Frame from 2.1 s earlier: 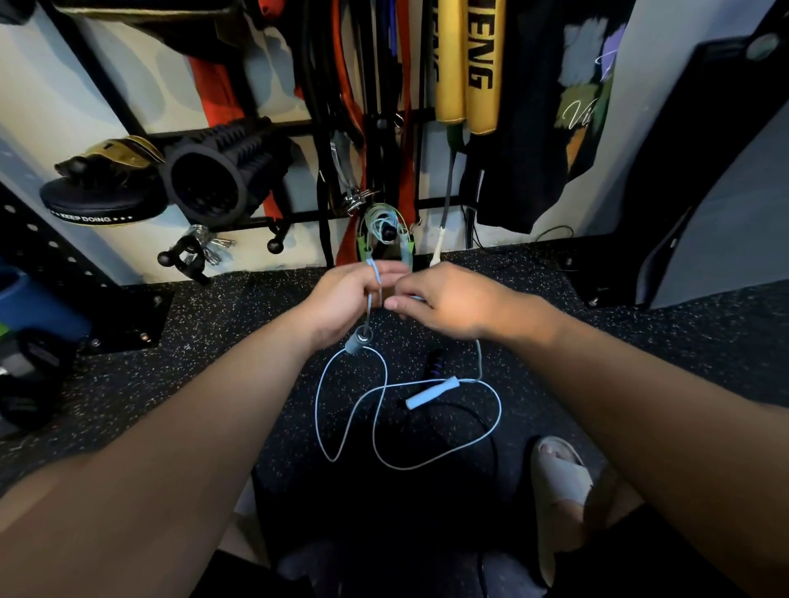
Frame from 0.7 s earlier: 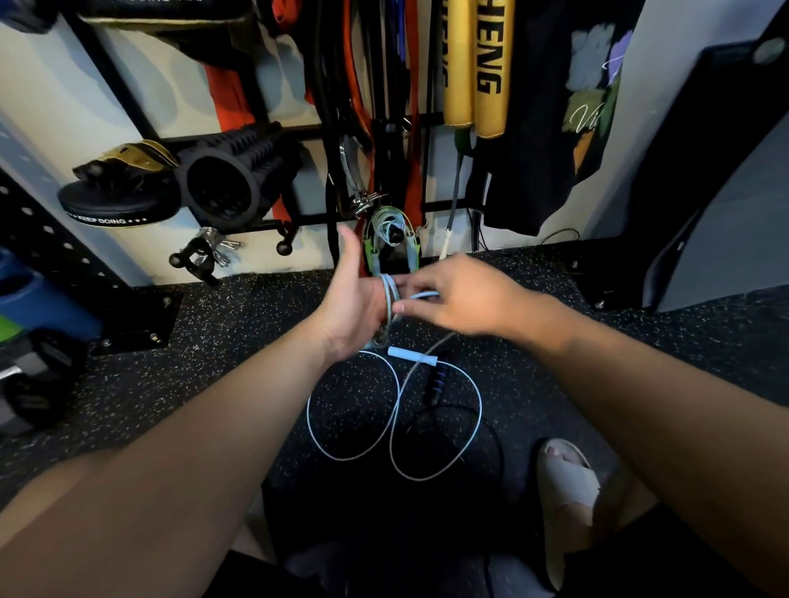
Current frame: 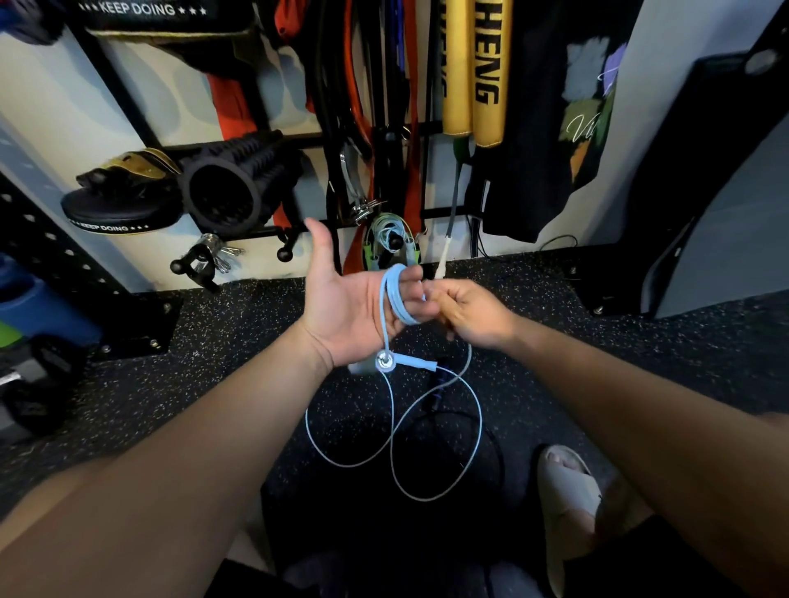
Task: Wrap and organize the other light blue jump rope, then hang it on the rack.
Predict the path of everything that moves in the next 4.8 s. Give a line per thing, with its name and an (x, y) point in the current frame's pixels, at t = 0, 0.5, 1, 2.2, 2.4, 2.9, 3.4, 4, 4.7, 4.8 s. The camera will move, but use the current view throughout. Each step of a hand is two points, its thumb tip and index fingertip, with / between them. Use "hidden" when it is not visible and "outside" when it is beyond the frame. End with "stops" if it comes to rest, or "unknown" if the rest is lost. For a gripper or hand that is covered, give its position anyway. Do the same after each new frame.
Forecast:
light blue jump rope: (392, 351) (382, 349) (401, 361) (394, 347) (406, 362) (381, 286) (386, 308) (401, 348) (359, 284) (361, 291)
left hand: (322, 222)/(433, 286) (281, 213)/(391, 245) (369, 235)/(447, 342) (349, 236)/(443, 312) (370, 243)/(449, 359) (279, 218)/(407, 248) (321, 228)/(418, 278) (335, 225)/(431, 327) (256, 217)/(372, 237) (282, 219)/(384, 255)
right hand: (420, 286)/(422, 313) (398, 322)/(409, 341) (409, 308)/(429, 292) (391, 323)/(405, 314) (406, 312)/(426, 295) (403, 308)/(407, 336) (394, 331)/(419, 334) (413, 281)/(431, 305) (389, 326)/(399, 345) (382, 322)/(398, 334)

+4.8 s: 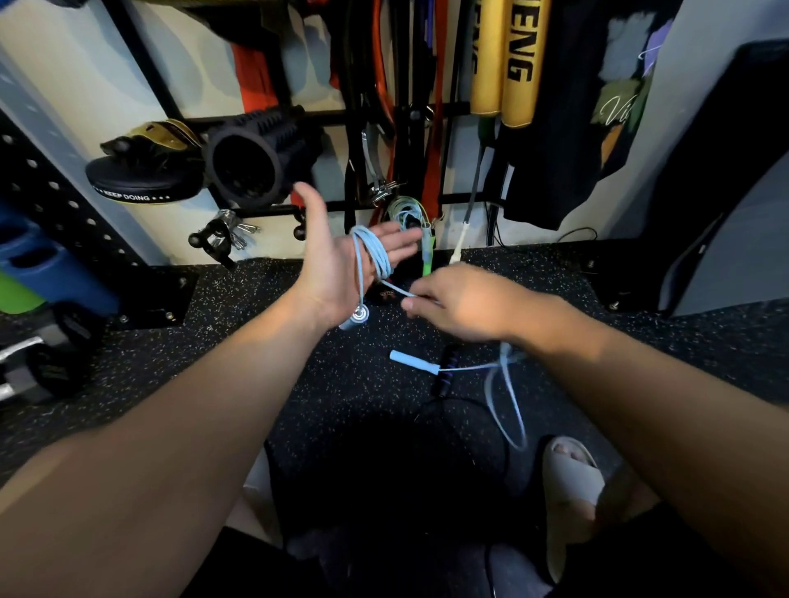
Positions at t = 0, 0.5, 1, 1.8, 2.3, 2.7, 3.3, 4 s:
light blue jump rope: (381, 268) (417, 340) (390, 257) (417, 325) (408, 283) (381, 279) (419, 343) (384, 279)
left hand: (307, 190)/(406, 234) (381, 219)/(457, 342) (282, 187)/(414, 213) (376, 209)/(456, 317) (315, 192)/(437, 244) (328, 205)/(410, 253) (384, 222)/(450, 334) (334, 198)/(417, 252)
right hand: (401, 299)/(416, 313) (450, 240)/(475, 267) (426, 296)/(423, 315) (434, 270)/(441, 268) (430, 287)/(430, 315) (418, 316)/(428, 341) (433, 284)/(457, 292) (409, 298)/(420, 319)

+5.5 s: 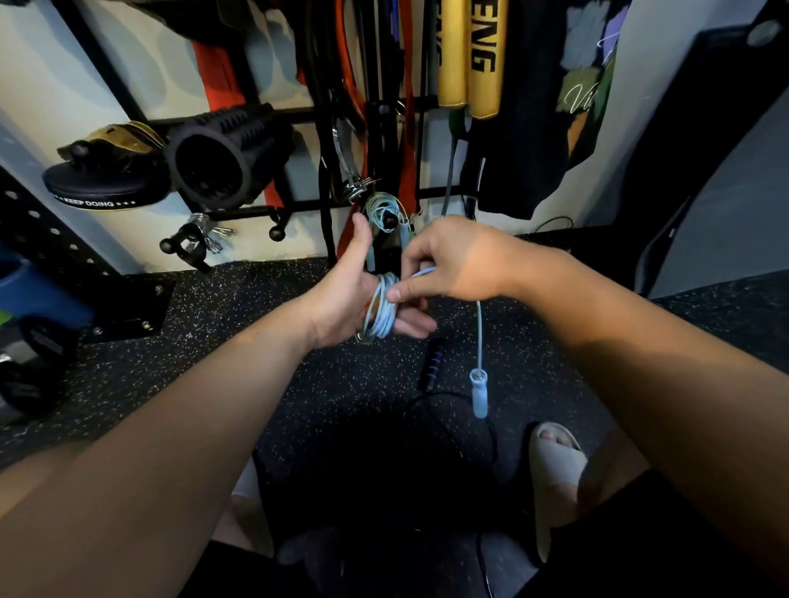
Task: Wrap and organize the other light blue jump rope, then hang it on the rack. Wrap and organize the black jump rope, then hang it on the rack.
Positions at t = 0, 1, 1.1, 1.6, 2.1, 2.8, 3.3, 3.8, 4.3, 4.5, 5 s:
light blue jump rope: (383, 308) (343, 254) (358, 271) (396, 335) (397, 317) (397, 276) (394, 231) (389, 222) stops
left hand: (361, 219)/(430, 314) (276, 183)/(376, 227) (311, 197)/(392, 254) (379, 227)/(429, 345) (356, 219)/(397, 322) (381, 250)/(398, 255) (379, 221)/(380, 211) (381, 210)/(379, 206) (373, 217)/(370, 206) (376, 238)/(365, 225) (408, 358)/(406, 352)
right hand: (388, 297)/(412, 295) (384, 300)/(391, 321) (378, 296)/(390, 312) (399, 307)/(410, 285) (386, 275)/(393, 293) (401, 254)/(403, 250) (396, 213)/(400, 210) (393, 209)/(396, 207) (394, 210)/(399, 205) (404, 235)/(409, 226) (445, 360)/(444, 358)

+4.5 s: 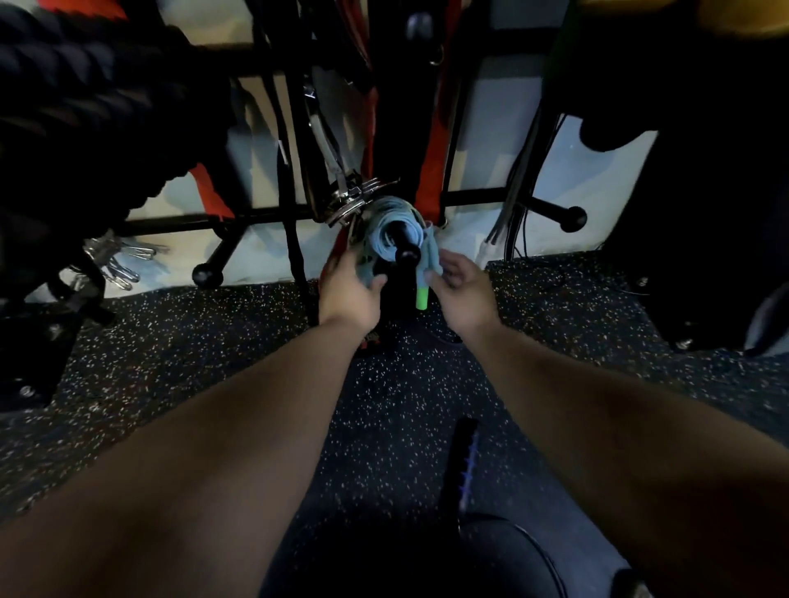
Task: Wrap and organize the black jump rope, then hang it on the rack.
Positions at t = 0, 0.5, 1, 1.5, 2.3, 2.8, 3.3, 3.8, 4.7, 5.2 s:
black jump rope: (491, 517) (491, 517) (491, 517) (464, 524) (485, 503) (403, 508) outside outside (260, 525) outside
left hand: (380, 276)/(363, 252) (432, 481)/(427, 464) (435, 549)/(433, 526) (443, 571)/(454, 567) (434, 498)/(415, 496) (417, 546)/outside unknown
right hand: (427, 273)/(435, 255) (490, 480)/(488, 475) (474, 578)/(470, 563) (467, 565)/(464, 565) (547, 542)/(554, 556) (448, 538)/(430, 494) outside unknown

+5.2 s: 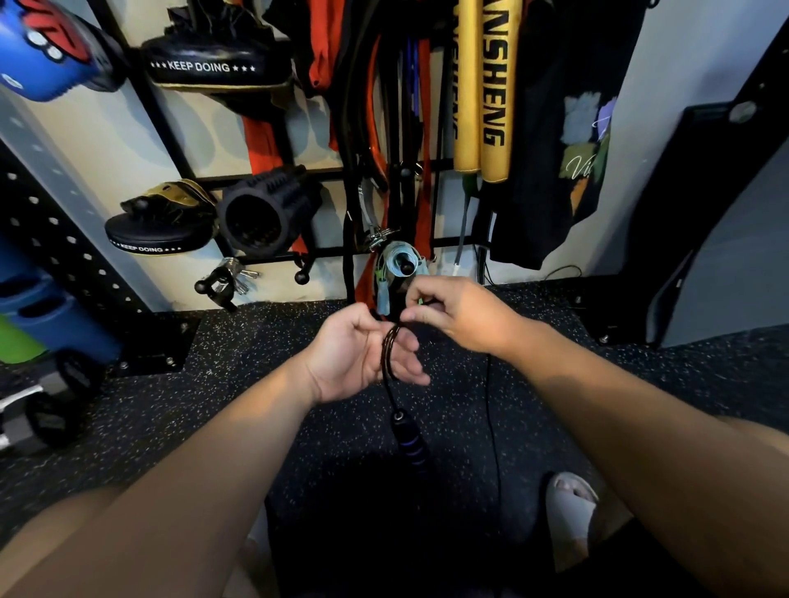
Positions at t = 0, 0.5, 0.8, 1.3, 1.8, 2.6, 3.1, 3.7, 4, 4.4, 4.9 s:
black jump rope: (388, 355) (370, 312) (357, 318) (385, 363) (365, 312) (382, 369) (373, 319) (342, 296) (376, 349) (380, 337) (344, 300)
left hand: (385, 324)/(419, 349) (339, 277)/(396, 272) (329, 278)/(373, 282) (383, 309)/(425, 362) (324, 267)/(392, 271) (381, 300)/(425, 369) (328, 262)/(396, 293) (313, 254)/(365, 266) (376, 296)/(419, 340) (355, 277)/(409, 330) (316, 262)/(368, 271)
right hand: (402, 315)/(413, 313) (403, 337)/(400, 356) (377, 353)/(398, 363) (395, 333)/(401, 324) (402, 328)/(399, 347) (389, 350)/(407, 339) (405, 306)/(405, 336) (373, 357)/(385, 374) (388, 329)/(399, 332) (405, 311)/(405, 331) (377, 347)/(384, 368)

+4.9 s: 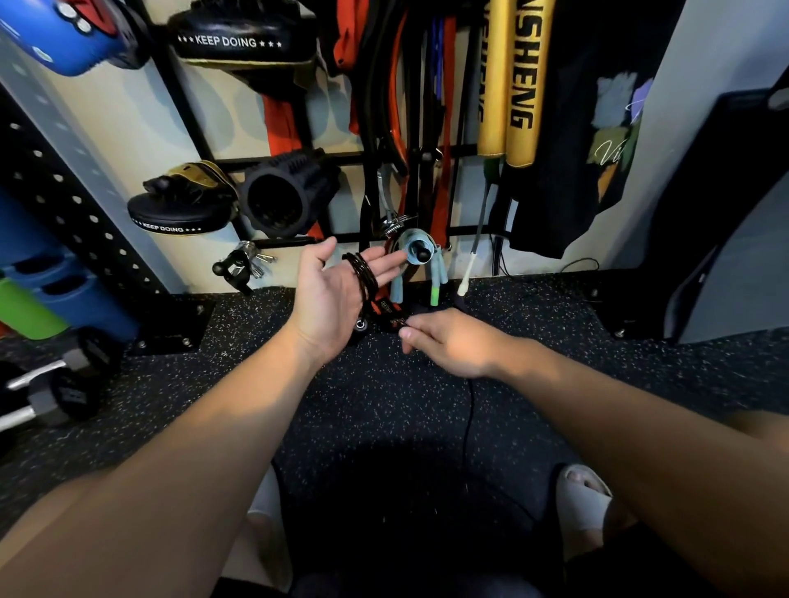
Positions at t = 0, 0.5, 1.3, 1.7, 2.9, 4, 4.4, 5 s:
black jump rope: (366, 281) (402, 349) (365, 285) (391, 347) (389, 342) (367, 255) (374, 289) (421, 331)
left hand: (342, 241)/(390, 253) (402, 277)/(440, 359) (320, 232)/(384, 260) (377, 259)/(435, 348) (386, 280)/(418, 333) (245, 213)/(381, 214) (317, 238)/(403, 266) (373, 251)/(459, 332)
right hand: (399, 329)/(404, 351) (407, 313)/(433, 314) (399, 339)/(412, 364) (402, 330)/(420, 325) (400, 355)/(410, 376) (401, 315)/(406, 344) (389, 327)/(401, 338) (439, 290)/(443, 303)

